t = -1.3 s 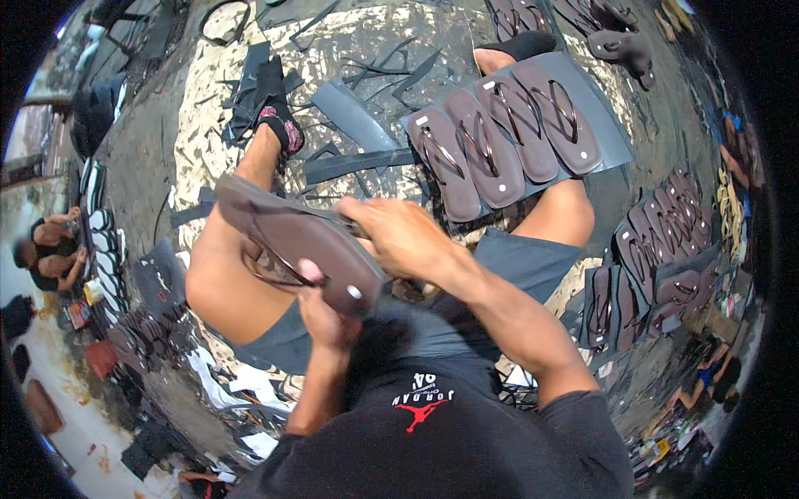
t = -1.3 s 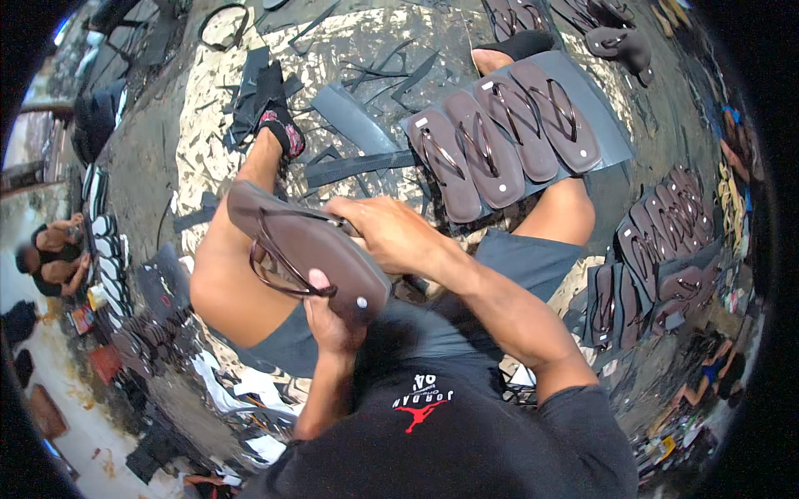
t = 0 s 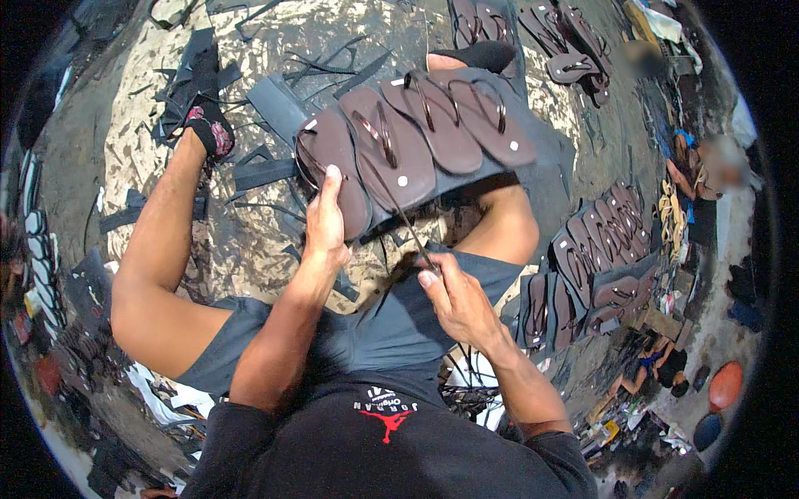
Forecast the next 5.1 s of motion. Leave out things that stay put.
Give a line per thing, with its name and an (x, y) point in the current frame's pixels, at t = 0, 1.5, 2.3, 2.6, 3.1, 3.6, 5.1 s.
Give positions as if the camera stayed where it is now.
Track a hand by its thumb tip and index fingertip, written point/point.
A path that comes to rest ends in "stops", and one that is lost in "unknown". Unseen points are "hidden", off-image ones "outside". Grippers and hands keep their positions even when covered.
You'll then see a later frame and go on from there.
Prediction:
long knife with wooden handle: (409, 227) (281, 138) (236, 296) (197, 308) (238, 330) (371, 138) (171, 167)
brown flip-flop: (332, 172) (229, 231) (235, 419) (220, 415) (272, 383) (317, 346) (211, 277)
brown flip-flop: (433, 122) (427, 143) stops
brown flip-flop: (487, 119) (469, 133) stops
left hand: (331, 167)/(353, 171) (245, 276)/(254, 262) (204, 334)/(214, 299) (183, 338)/(197, 291) (277, 363)/(281, 338) (123, 380)/(218, 312) (254, 308)/(246, 284)
right hand: (423, 277)/(431, 262) (273, 122)/(260, 149) (298, 298)/(276, 279) (277, 309)/(249, 286) (330, 322)/(302, 301) (414, 255)/(399, 188) (180, 177)/(183, 159)

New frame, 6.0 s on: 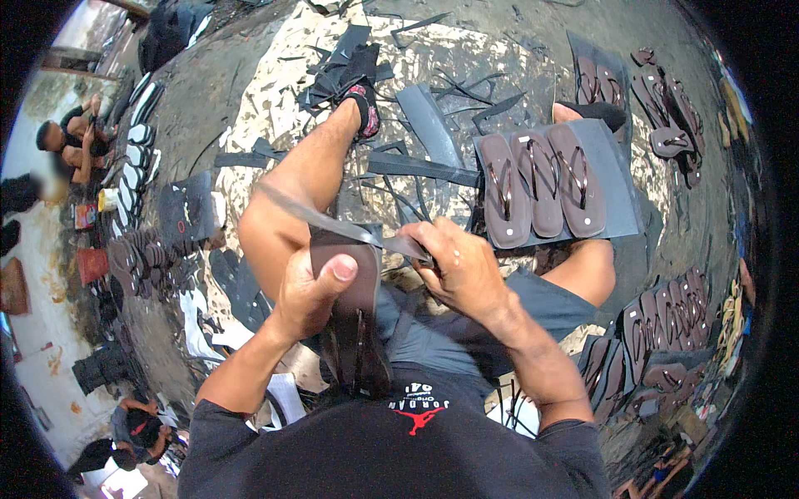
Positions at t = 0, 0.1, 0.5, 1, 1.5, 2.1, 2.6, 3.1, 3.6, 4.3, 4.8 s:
long knife with wooden handle: (356, 232) (348, 241) (390, 175) (449, 223) (400, 232) (662, 184) (571, 211) (495, 222) (458, 181) (369, 100) (381, 251)
brown flip-flop: (352, 312) (353, 317) (375, 300) (364, 191) (356, 217) (606, 167) stops
brown flip-flop: (504, 190) (504, 190) (504, 190) (504, 190) (504, 190) (504, 190) (480, 183) (445, 179) (437, 184) (359, 242) (335, 298)
brown flip-flop: (539, 182) (539, 182) (539, 182) (539, 182) (539, 182) (539, 182) (522, 177) (481, 154) (478, 173) (470, 172) (470, 172)
brown flip-flop: (577, 180) (577, 180) (577, 180) (577, 180) (577, 180) (577, 180) (561, 180) (521, 139) (524, 167) (506, 162) (506, 162)
dark gray rubber sheet: (615, 177) (615, 177) (615, 177) (615, 177) (615, 177) (605, 181) (596, 184) (564, 133) (563, 154) (545, 148) (545, 148)
left hand: (348, 258)/(363, 267) (357, 268)/(366, 274) (362, 238)/(392, 227) (379, 171)/(401, 165) (383, 234)/(400, 218) (460, 188)/(464, 195) (481, 175)/(478, 182) (440, 163)/(455, 177) (435, 174)/(444, 196) (308, 192)/(341, 192) (320, 233)/(347, 231)
right hand: (418, 264)/(407, 235) (413, 265)/(398, 233) (388, 227)/(395, 221) (460, 262)/(473, 241) (452, 276)/(455, 248) (648, 175)/(625, 162) (547, 249)/(553, 234) (491, 242)/(510, 241) (462, 187)/(464, 177) (364, 196)/(376, 175) (429, 278)/(421, 253)

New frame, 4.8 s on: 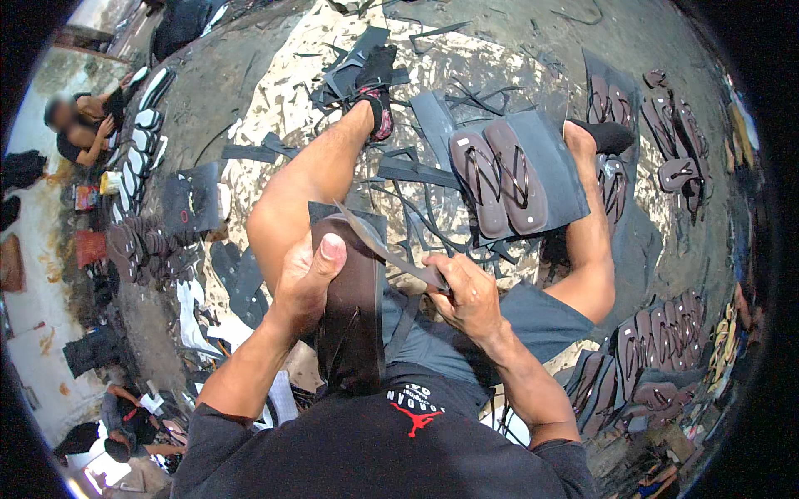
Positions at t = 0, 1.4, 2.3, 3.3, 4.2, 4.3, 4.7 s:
long knife with wooden handle: (390, 256) (440, 205) (341, 167) (396, 289) (412, 159) (521, 109) (464, 232)
brown flip-flop: (350, 302) (342, 128) (347, 184) (354, 301) (388, 293) (403, 256) (399, 184)
left hand: (335, 234)/(360, 234) (358, 234)/(374, 142) (352, 205)/(364, 193) (311, 224)/(333, 216) (377, 230)/(379, 212) (309, 154)/(380, 142) (365, 178)/(407, 161)
right hand: (434, 286)/(430, 261) (448, 259)/(463, 224) (378, 209)/(382, 184) (406, 308)/(411, 282) (398, 226)/(402, 207) (474, 174)/(463, 169) (461, 260)/(480, 240)

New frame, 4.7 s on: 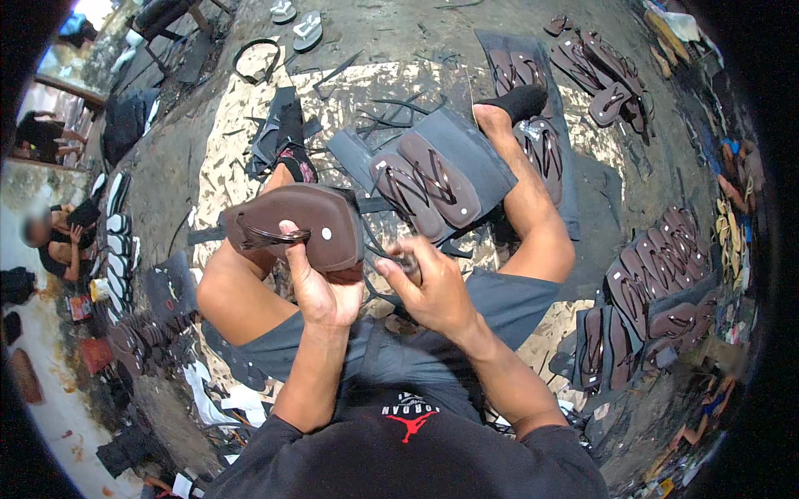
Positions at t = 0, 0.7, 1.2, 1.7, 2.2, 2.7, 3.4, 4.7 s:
long knife with wooden handle: (378, 247) (350, 191) (526, 202) (461, 260) (423, 218) (392, 216) (316, 212) (297, 314)
brown flip-flop: (295, 228) (301, 264) hidden hidden hidden hidden hidden hidden
brown flip-flop: (407, 196) (407, 196) (399, 191) (396, 196) (390, 204) (349, 206) (296, 324) (349, 345)
brown flip-flop: (439, 178) (439, 178) (430, 173) (432, 172) (429, 177) (415, 169) (393, 206) (393, 206)
dark gray rubber sheet: (474, 156) (474, 156) (464, 148) (475, 149) (472, 156) (464, 159) (423, 180) (423, 180)
left hand: (275, 231)/(309, 205) (302, 277)/(320, 257) (426, 207)/(403, 222) (394, 189)/(407, 209) (390, 197)/(403, 209) (337, 213)/(363, 234) (252, 267)/(277, 261) (351, 334)/(361, 311)
right hand: (384, 272)/(396, 249) (352, 250)/(355, 247) (509, 205)/(511, 193) (462, 272)/(476, 269) (413, 215)/(417, 200) (360, 167)/(369, 161) (335, 310)/(341, 272) (376, 300)/(351, 283)

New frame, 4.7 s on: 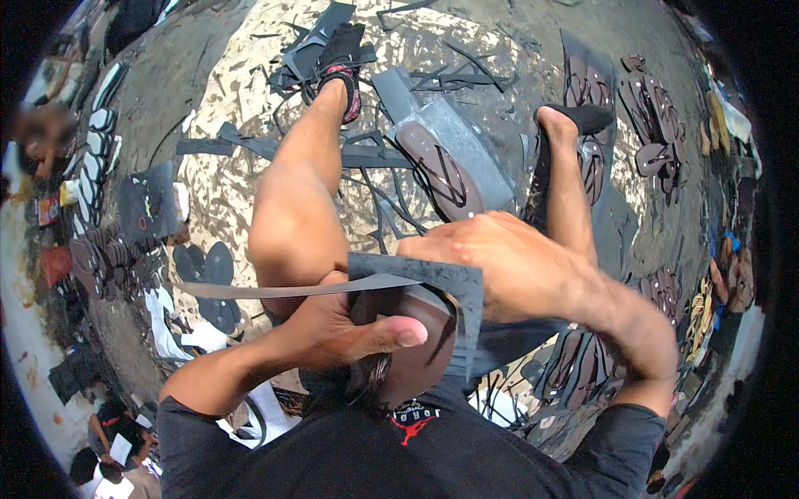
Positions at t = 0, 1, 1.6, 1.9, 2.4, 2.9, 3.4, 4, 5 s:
long knife with wooden handle: (337, 287) (432, 271) (293, 164) (325, 55) (410, 252) (340, 247) (346, 269) (394, 235) (478, 227)
brown flip-flop: (402, 339) (331, 206) (320, 214) (329, 226) (330, 292) (345, 316) (377, 325) (312, 181) hidden
left hand: (416, 333)/(419, 298) (340, 233)/(353, 212) (324, 252)/(350, 235) (342, 280)/(344, 253) (320, 229)/(336, 234) (370, 282)/(370, 266) (418, 312)/(415, 300) (347, 193)/(354, 183) (392, 201)/(397, 189)
right hand: (443, 291)/(421, 265) (437, 281)/(434, 258) (338, 195)/(341, 175) (317, 73)/(322, 61) (386, 270)/(395, 237) (412, 278)/(408, 247) (441, 275)/(414, 254) (419, 267)/(423, 240) (456, 195)/(466, 178)

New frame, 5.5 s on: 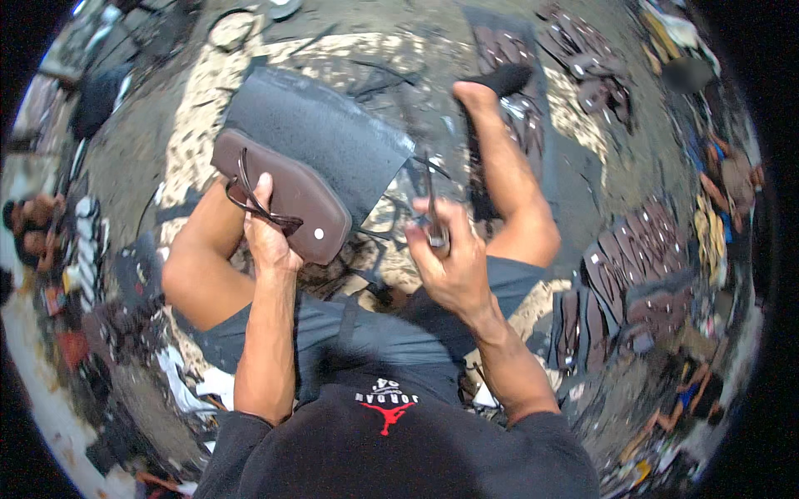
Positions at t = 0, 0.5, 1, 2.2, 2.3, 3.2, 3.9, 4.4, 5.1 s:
long knife with wooden handle: (431, 200) (314, 212) (227, 226) (289, 252) (276, 252) (273, 282) (346, 215) (366, 253) (222, 159)
brown flip-flop: (281, 196) (264, 252) (252, 260) (280, 319) (275, 315) (272, 321) (198, 204) (257, 220) (233, 215)
dark gray rubber sheet: (327, 131) (303, 179) (307, 191) (325, 149) stops
left hand: (267, 178)/(279, 173) (251, 238)/(255, 225) (247, 256)/(250, 240) (259, 258)/(272, 249) (263, 264)/(276, 254) (303, 304)/(312, 292) (209, 252)/(219, 198) (261, 226)/(269, 209) (268, 235)/(267, 217)
right hand: (401, 239)/(409, 213) (366, 271)/(355, 249) (273, 247)/(272, 224) (353, 267)/(332, 244) (350, 264)/(327, 241) (352, 273)/(335, 250) (355, 246)/(351, 217) (374, 265)/(362, 242) (247, 177)/(249, 157)

